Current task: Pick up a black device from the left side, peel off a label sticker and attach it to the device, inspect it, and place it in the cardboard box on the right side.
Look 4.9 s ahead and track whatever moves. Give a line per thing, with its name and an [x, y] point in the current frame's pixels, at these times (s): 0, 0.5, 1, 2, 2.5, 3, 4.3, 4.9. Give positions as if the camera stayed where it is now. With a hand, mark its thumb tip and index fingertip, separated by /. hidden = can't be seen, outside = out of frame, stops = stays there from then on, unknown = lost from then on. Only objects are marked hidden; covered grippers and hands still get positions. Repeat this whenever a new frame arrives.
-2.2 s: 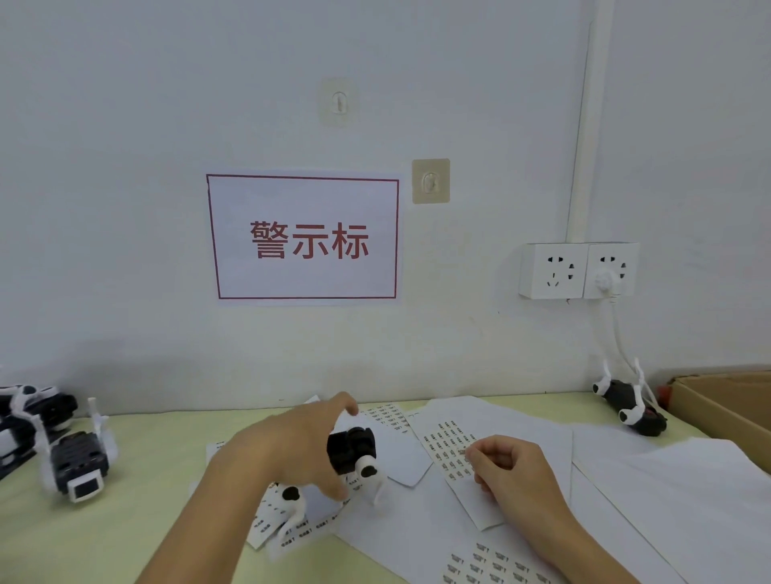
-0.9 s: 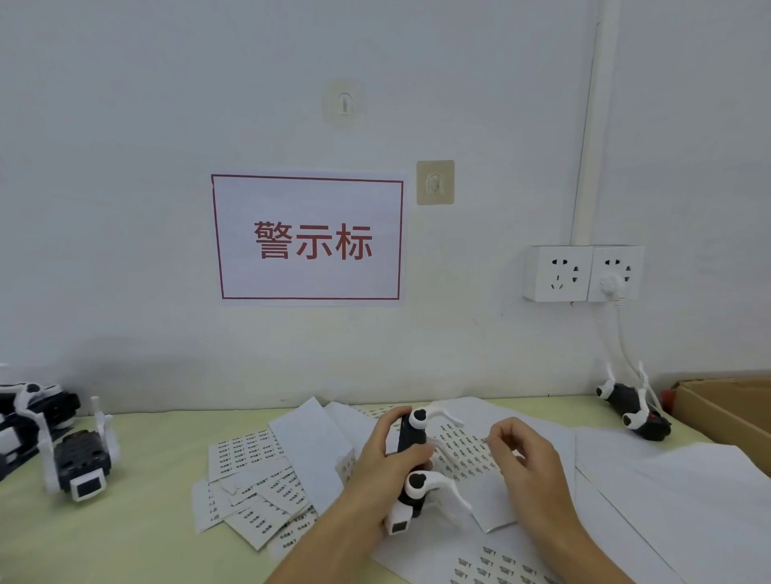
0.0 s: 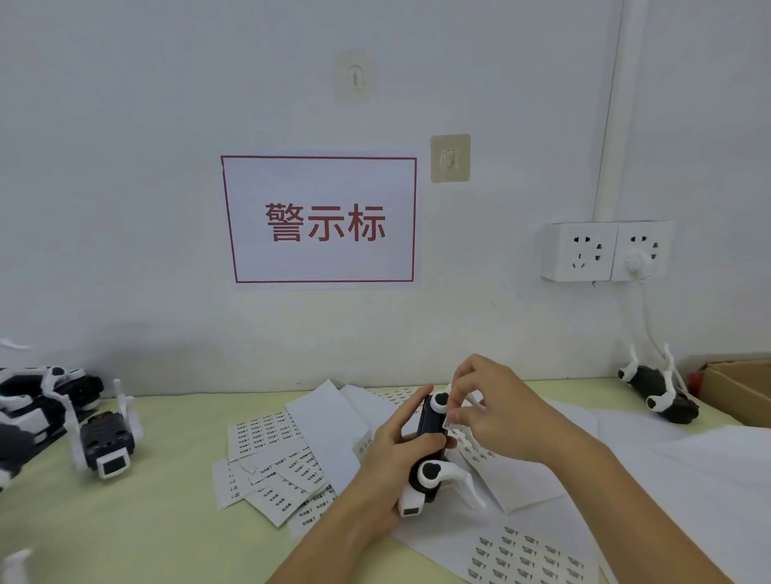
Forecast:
small white label sticker: [447, 420] [440, 424] [438, 424] hidden hidden hidden [430, 419] [428, 421]
left hand: [451, 448]/[438, 389] [453, 448]/[440, 387] [449, 434]/[439, 389] [443, 432]/[442, 389] [443, 434]/[443, 390] [443, 436]/[443, 389] [445, 429]/[441, 387] [431, 416]/[445, 397]
right hand: [440, 411]/[447, 417] [437, 412]/[442, 421] [436, 412]/[441, 423] [432, 414]/[434, 420] [429, 410]/[434, 412] [431, 409]/[440, 411] [430, 414]/[435, 390] [436, 419]/[427, 400]

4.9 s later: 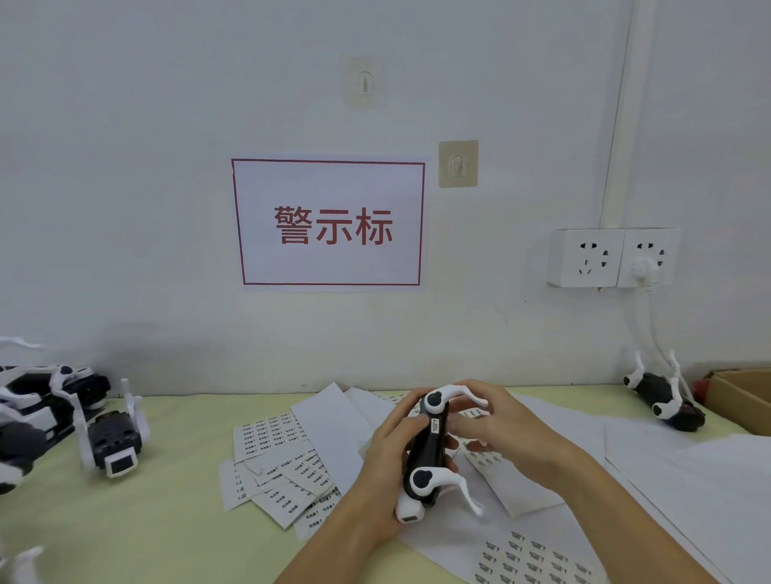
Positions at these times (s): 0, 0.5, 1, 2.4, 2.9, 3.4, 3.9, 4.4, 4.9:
black and white robot dog: [428, 448] [428, 450] [429, 451] [429, 455] [439, 454] [443, 418] [511, 393] outside outside
small white label sticker: [435, 425] [435, 428] [436, 428] hidden [449, 430] [456, 410] [526, 379] outside hidden
left hand: [438, 420]/[452, 401] [435, 422]/[448, 398] [437, 435]/[448, 396] [436, 428]/[444, 399] [452, 425]/[442, 405] [403, 403]/[422, 411] [398, 403]/[419, 407] [387, 404]/[413, 412] [382, 417]/[408, 422]
right hand: [443, 423]/[433, 404] [430, 429]/[430, 405] [438, 419]/[433, 408] [438, 394]/[442, 412] [449, 388]/[441, 417] [477, 404]/[460, 409] [554, 376]/[532, 392] outside outside

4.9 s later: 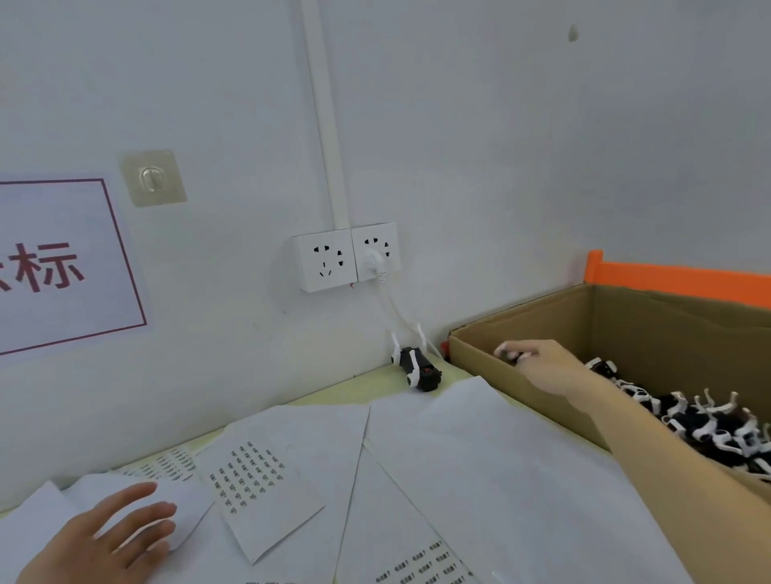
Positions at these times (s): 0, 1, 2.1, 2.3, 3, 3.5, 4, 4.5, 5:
black and white robot dog: outside outside outside outside outside [34, 521] [115, 503] [131, 488] [166, 471]
left hand: [111, 505]/[149, 496] [165, 509]/[173, 517] outside outside outside outside [82, 492]/[99, 456] [106, 466]/[93, 463] [136, 479]/[91, 485]
right hand: [525, 364]/[502, 352] [195, 528]/[179, 535] [191, 531]/[171, 509] [192, 531]/[172, 509] [191, 529]/[169, 511] [165, 542]/[140, 498] [105, 567]/[102, 547] [165, 500]/[150, 521] [230, 447]/[194, 459]

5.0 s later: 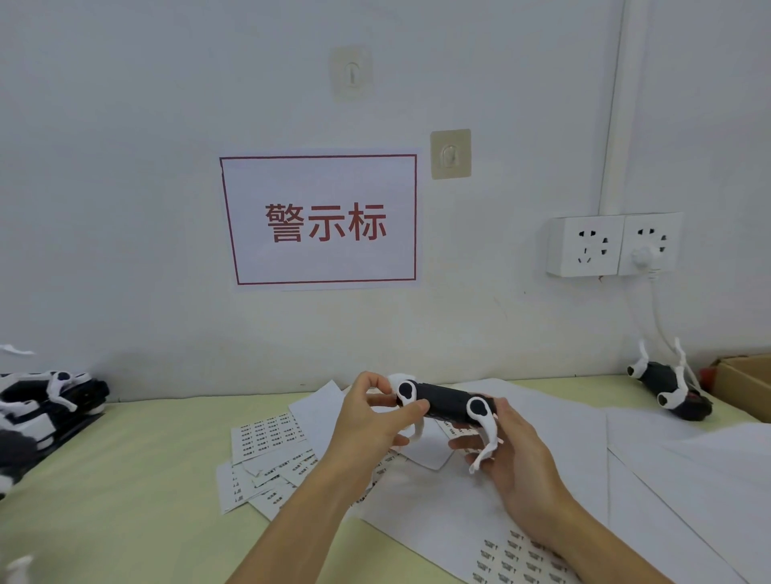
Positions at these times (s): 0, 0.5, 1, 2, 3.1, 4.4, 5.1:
black and white robot dog: [446, 403] [451, 405] [393, 383] [389, 410] stops
white sheet of label stickers: [465, 436] [465, 436] [465, 436] [485, 432] [477, 420] [488, 434] [487, 442]
left hand: [423, 401]/[393, 393] [419, 378]/[403, 380] [383, 392]/[365, 371] [508, 483]/[511, 444] [504, 472]/[494, 439] [491, 434]/[495, 435] [481, 435]/[488, 445]
right hand: [492, 402]/[458, 401] [490, 395]/[458, 406] [466, 415]/[455, 380] [485, 453]/[514, 413] [499, 432]/[497, 400] [485, 436]/[485, 453] [484, 440]/[475, 458]

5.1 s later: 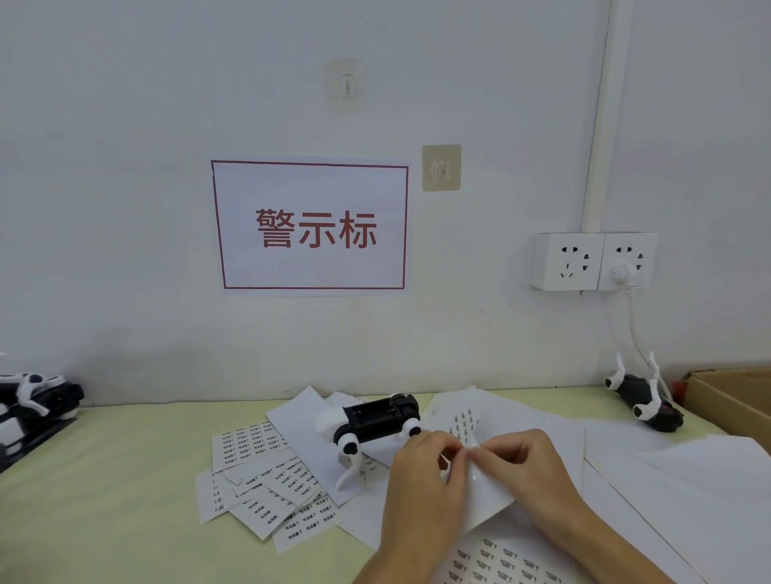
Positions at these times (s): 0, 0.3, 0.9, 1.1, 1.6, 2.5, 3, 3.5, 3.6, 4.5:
left hand: [465, 444]/[471, 454] [462, 445]/[469, 454] [462, 445]/[468, 457] [461, 446]/[471, 458] [454, 441]/[467, 456] [469, 454]/[469, 450] [465, 446]/[469, 452] [451, 524]/[460, 499] [451, 526]/[461, 501] [461, 444]/[463, 458]
right hand: [468, 450]/[459, 467] [467, 452]/[469, 478] [467, 453]/[476, 475] [467, 454]/[473, 476] [470, 454]/[480, 476] [474, 450]/[468, 468] [469, 454]/[480, 472] [465, 453]/[478, 482] stops

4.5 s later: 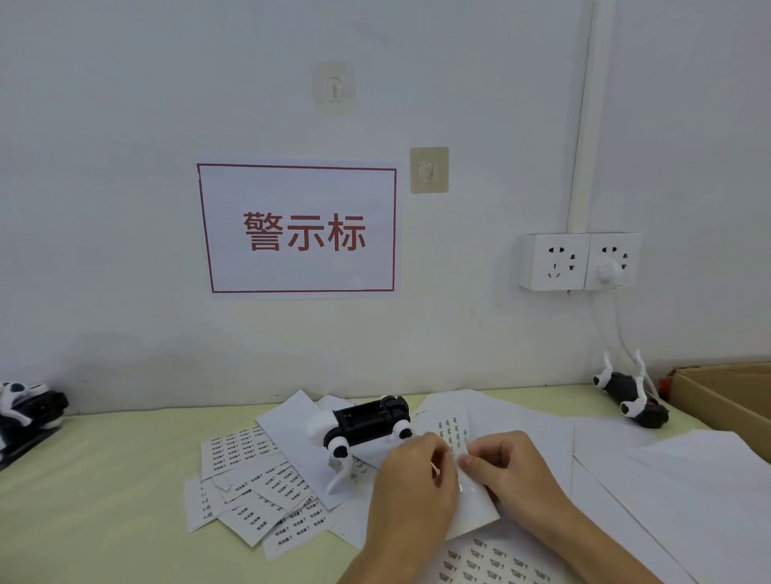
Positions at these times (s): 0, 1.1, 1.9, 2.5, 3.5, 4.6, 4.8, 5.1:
black and white robot dog: [365, 420] [365, 420] [365, 420] [365, 420] [365, 420] [366, 400] [371, 408] [399, 453]
small white label sticker: hidden [422, 430] [413, 428] [448, 438] [438, 440] [448, 441] [448, 440] [456, 441]
left hand: [451, 445]/[453, 459] [416, 430]/[429, 439] [408, 426]/[415, 438] [419, 431]/[433, 416] [428, 441]/[435, 454] [382, 410]/[355, 402] [389, 392]/[362, 385] [414, 439]/[411, 395]
right hand: [457, 454]/[465, 484] [483, 449]/[506, 464] [432, 458]/[400, 423] [456, 448]/[443, 448] [441, 440]/[439, 450] [451, 440]/[447, 455] [453, 439]/[451, 455] [460, 437]/[457, 454]

